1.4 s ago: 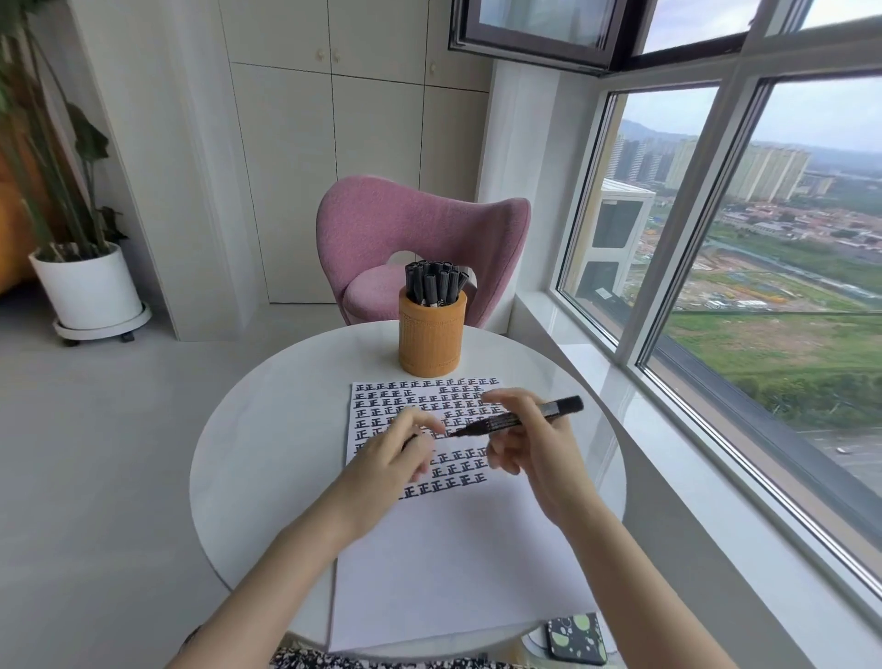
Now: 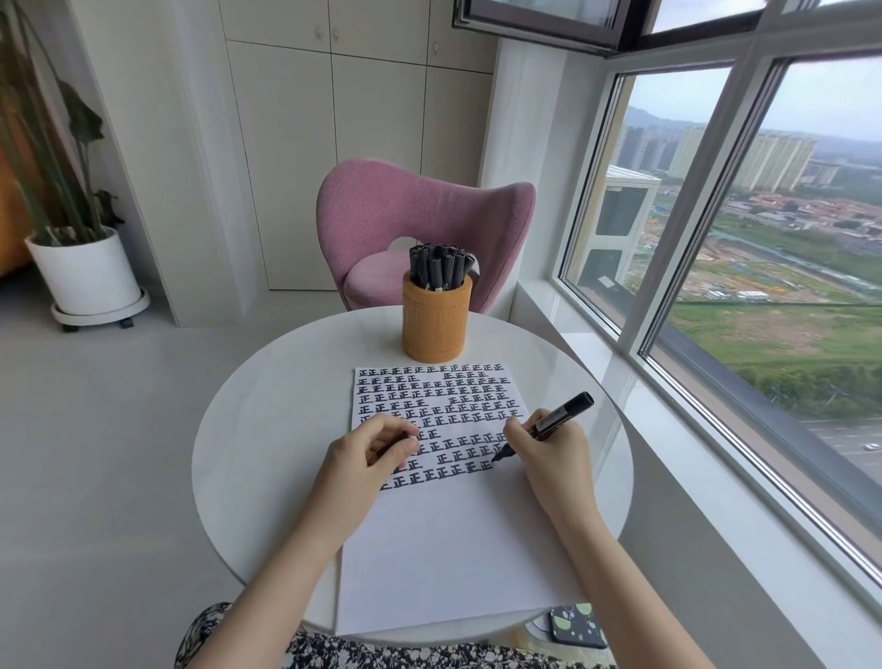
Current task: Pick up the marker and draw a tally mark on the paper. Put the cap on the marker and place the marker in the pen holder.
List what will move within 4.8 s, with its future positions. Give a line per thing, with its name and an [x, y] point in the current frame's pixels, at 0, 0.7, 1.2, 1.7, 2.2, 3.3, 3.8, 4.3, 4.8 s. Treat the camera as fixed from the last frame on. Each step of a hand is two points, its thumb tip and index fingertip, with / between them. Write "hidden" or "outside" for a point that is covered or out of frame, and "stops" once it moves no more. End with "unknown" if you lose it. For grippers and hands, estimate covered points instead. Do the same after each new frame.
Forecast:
black marker: [546, 425] [548, 425] [550, 427] [551, 426] [546, 426] [554, 426] [562, 425] [563, 405] [532, 397]
black marker cap: [394, 440] [395, 442] [394, 443] [395, 443] [394, 443] [394, 441] [394, 440] [404, 434] [431, 436]
left hand: [414, 442]/[418, 436] [413, 443]/[417, 437] [414, 443]/[418, 437] [414, 444]/[418, 437] [414, 444]/[418, 438] [414, 444]/[416, 437] [415, 443]/[420, 434] [424, 437]/[424, 415] [454, 442]/[441, 427]
right hand: [513, 424]/[536, 444] [517, 425]/[542, 443] [519, 431]/[540, 444] [521, 431]/[543, 444] [514, 428]/[536, 446] [521, 434]/[542, 444] [525, 427]/[541, 441] [518, 398]/[552, 419] [484, 385]/[517, 407]

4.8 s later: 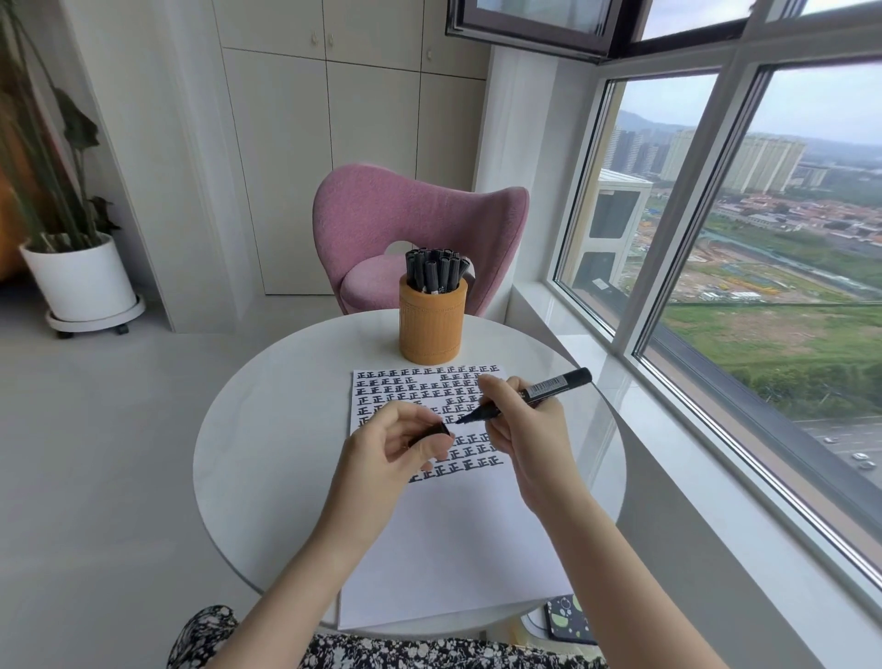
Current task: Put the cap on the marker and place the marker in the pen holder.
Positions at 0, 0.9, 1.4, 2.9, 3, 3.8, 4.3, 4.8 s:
black marker: [526, 396] [492, 407] [455, 402] [486, 245] [485, 243] [478, 237] [498, 242] [507, 239]
black marker cap: [429, 435] [433, 440] [400, 411] [504, 215] [502, 214] [491, 213] [517, 216] [527, 214]
bunch of black markers: [434, 272] [434, 272] [434, 272] [434, 267] [435, 266] [438, 266] [442, 261] [448, 256]
left hand: [450, 440]/[438, 426] [460, 439]/[443, 438] [423, 417]/[421, 401] [451, 275]/[393, 238] [450, 275]/[405, 240] [446, 272]/[435, 243] [468, 269]/[412, 218] [454, 249]/[459, 243]
right hand: [480, 384]/[511, 406] [445, 405]/[474, 431] [481, 374]/[487, 398] [481, 248]/[490, 248] [480, 247]/[489, 247] [470, 247]/[480, 246] [491, 245]/[498, 243] [500, 244]/[508, 243]

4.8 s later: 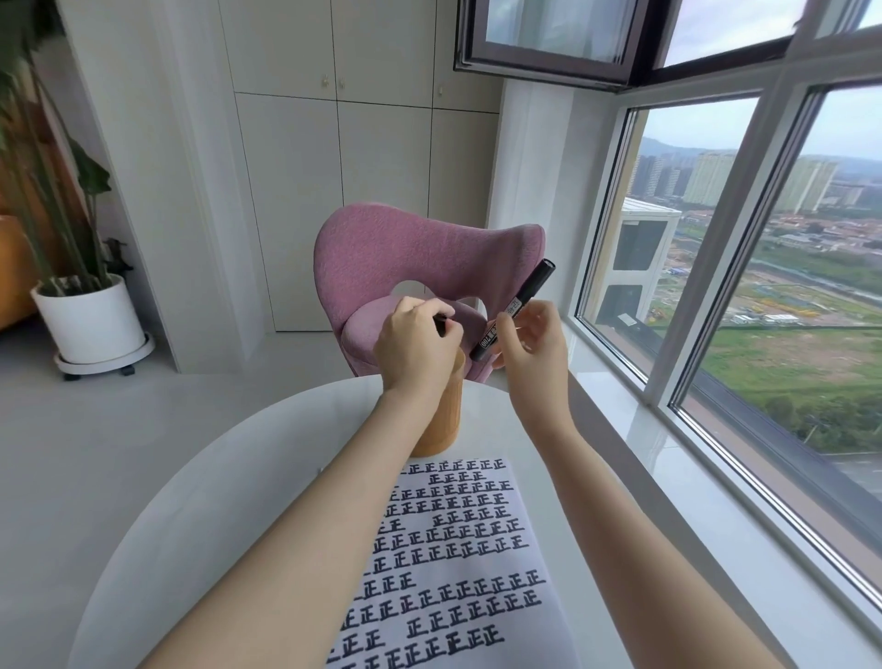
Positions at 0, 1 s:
black marker: [511, 310] [446, 342]
black marker cap: [536, 279] [451, 316]
bunch of black markers: [440, 326] [422, 337]
left hand: [445, 318]/[453, 310] [428, 319]/[432, 308]
right hand: [502, 315]/[511, 316] [451, 332]/[460, 303]

